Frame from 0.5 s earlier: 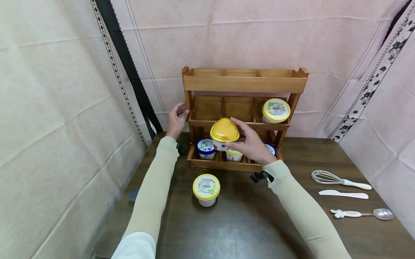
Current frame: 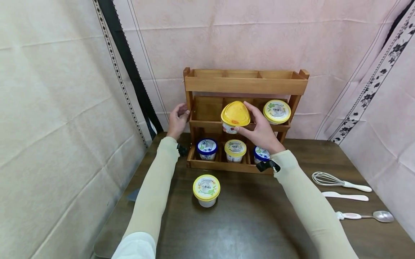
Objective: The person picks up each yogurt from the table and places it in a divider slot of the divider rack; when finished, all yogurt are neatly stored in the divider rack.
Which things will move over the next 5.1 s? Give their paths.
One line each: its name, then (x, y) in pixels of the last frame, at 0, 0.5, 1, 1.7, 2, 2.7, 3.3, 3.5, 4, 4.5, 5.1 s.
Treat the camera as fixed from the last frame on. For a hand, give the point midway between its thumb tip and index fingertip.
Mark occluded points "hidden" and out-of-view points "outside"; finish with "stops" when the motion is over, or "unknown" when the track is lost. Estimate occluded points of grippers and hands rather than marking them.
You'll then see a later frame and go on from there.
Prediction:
yogurt cup with domed yellow lid: (235, 117) (238, 108) stops
right hand: (238, 115) (242, 108) (241, 108) (240, 108) (241, 109) (244, 123) (229, 147) (225, 152) (213, 170) (207, 184) (206, 184)

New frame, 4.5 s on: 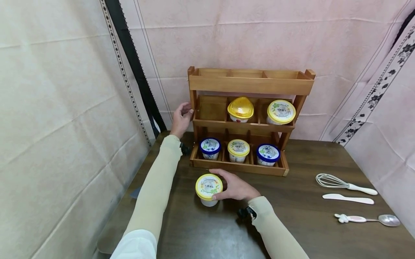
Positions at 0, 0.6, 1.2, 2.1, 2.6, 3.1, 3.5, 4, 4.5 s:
yogurt cup with flat yellow-rimmed lid: (209, 189) (209, 188) (210, 170) (209, 134) (211, 117) (209, 106) (207, 106) stops
right hand: (210, 183) (209, 184) (211, 165) (209, 131) (212, 116) (210, 106) stops

